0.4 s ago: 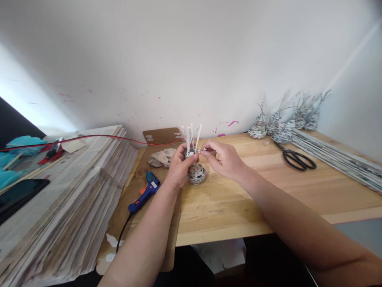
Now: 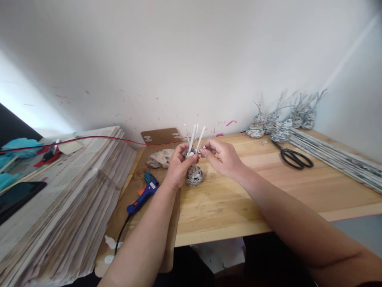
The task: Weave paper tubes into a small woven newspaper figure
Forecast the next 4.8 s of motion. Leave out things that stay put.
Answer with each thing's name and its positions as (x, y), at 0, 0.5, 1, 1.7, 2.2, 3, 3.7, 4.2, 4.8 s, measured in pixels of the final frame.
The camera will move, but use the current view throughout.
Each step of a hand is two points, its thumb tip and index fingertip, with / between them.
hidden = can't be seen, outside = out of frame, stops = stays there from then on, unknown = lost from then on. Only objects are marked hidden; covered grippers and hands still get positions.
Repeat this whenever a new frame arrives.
left hand: (200, 155)/(192, 147) (200, 154)/(193, 147) (196, 153)/(194, 147) (195, 153)/(192, 144) (196, 154)/(195, 146) (201, 156)/(205, 150) (202, 156)/(207, 155) (202, 156)/(201, 152) (198, 155)/(196, 154)
right hand: (201, 151)/(202, 154) (200, 152)/(203, 155) (199, 153)/(201, 155) (198, 155)/(201, 159) (195, 160)/(195, 160) (197, 157)/(195, 158) (199, 154)/(200, 154) (199, 152)/(201, 152) (196, 162)/(186, 159)

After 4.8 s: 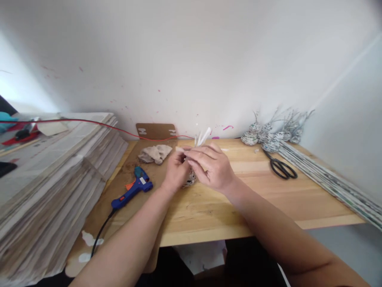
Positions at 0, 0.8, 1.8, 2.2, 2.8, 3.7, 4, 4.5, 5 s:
left hand: (196, 155)/(194, 153) (194, 152)/(193, 153) (196, 151)/(192, 149) (203, 162)/(197, 152) (202, 158)/(192, 149) (204, 161)/(194, 150) (203, 160)/(195, 151) (201, 154)/(195, 154) (201, 157)/(195, 155)
right hand: (193, 161)/(184, 157) (196, 152)/(198, 153) (198, 156)/(197, 154) (199, 146)/(204, 151) (201, 146)/(204, 150) (201, 154)/(202, 152) (200, 154)/(201, 153) (201, 158)/(199, 155) (203, 150)/(208, 151)

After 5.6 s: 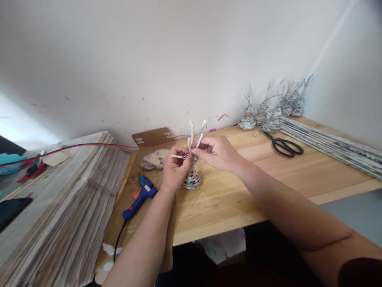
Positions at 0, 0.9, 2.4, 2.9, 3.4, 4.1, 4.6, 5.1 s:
woven newspaper figure with loose tube ends: (192, 174) (192, 175) (190, 164) (190, 170) (192, 174) stops
left hand: (195, 154)/(188, 154) (197, 158)/(192, 156) (196, 160)/(197, 159) (196, 158)/(194, 157) (198, 157)/(191, 155) (197, 158)/(191, 155) (199, 159)/(194, 157) (197, 157)/(190, 156)
right hand: (193, 151)/(191, 152) (192, 147)/(196, 150) (197, 151)/(199, 155) (194, 150)/(194, 149) (193, 148)/(195, 149) (202, 157)/(193, 153) (198, 155)/(198, 153) (201, 156)/(193, 155)

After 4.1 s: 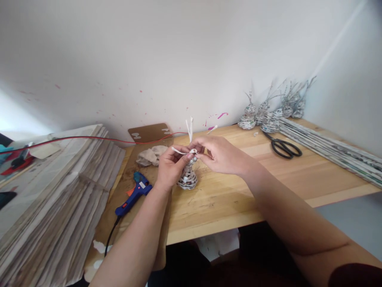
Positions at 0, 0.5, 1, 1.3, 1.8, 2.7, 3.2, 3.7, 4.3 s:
left hand: (195, 156)/(189, 153) (197, 157)/(191, 155) (195, 155)/(187, 154) (196, 157)/(190, 155) (198, 159)/(192, 156) (199, 162)/(196, 159) (197, 158)/(193, 156) (196, 156)/(191, 155) (199, 161)/(194, 158)
right hand: (199, 155)/(191, 151) (196, 153)/(196, 151) (199, 154)/(190, 153) (199, 154)/(192, 156) (202, 155)/(195, 158) (202, 159)/(199, 158) (196, 160)/(200, 157) (197, 155)/(195, 154) (201, 160)/(198, 164)

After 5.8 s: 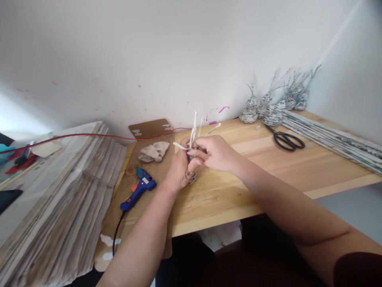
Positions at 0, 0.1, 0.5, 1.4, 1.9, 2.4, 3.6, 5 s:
woven newspaper figure with loose tube ends: (192, 167) (190, 166) (189, 166) (191, 163) (189, 159) (188, 161) (190, 165) (189, 155)
left hand: (202, 157)/(196, 140) (207, 160)/(197, 140) (206, 162)/(198, 155) (198, 155)/(194, 155) (204, 157)/(195, 149) (179, 144)/(188, 146) (180, 143)/(193, 151) (203, 157)/(196, 153)
right hand: (190, 152)/(195, 158) (189, 152)/(199, 163) (186, 153)/(196, 161) (187, 154)/(194, 161) (193, 147)/(193, 151) (195, 138)/(199, 147) (191, 144)/(193, 142) (193, 144)/(197, 142)

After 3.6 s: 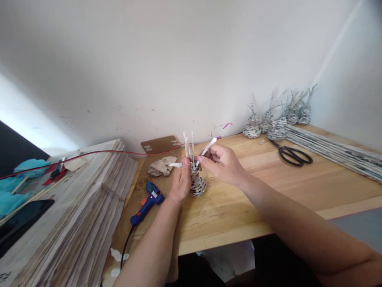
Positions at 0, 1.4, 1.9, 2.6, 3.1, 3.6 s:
woven newspaper figure with loose tube ends: (196, 180) (195, 170) (191, 170) (191, 171) (190, 168) (188, 167)
left hand: (187, 159)/(199, 166) (208, 172)/(202, 168) (209, 172)/(198, 167) (207, 170)/(199, 164) (206, 167)/(198, 163) (201, 164)/(194, 160)
right hand: (196, 160)/(199, 158) (198, 160)/(202, 159) (200, 159)/(207, 160) (201, 155)/(200, 153) (197, 160)/(199, 159) (198, 161)/(198, 161)

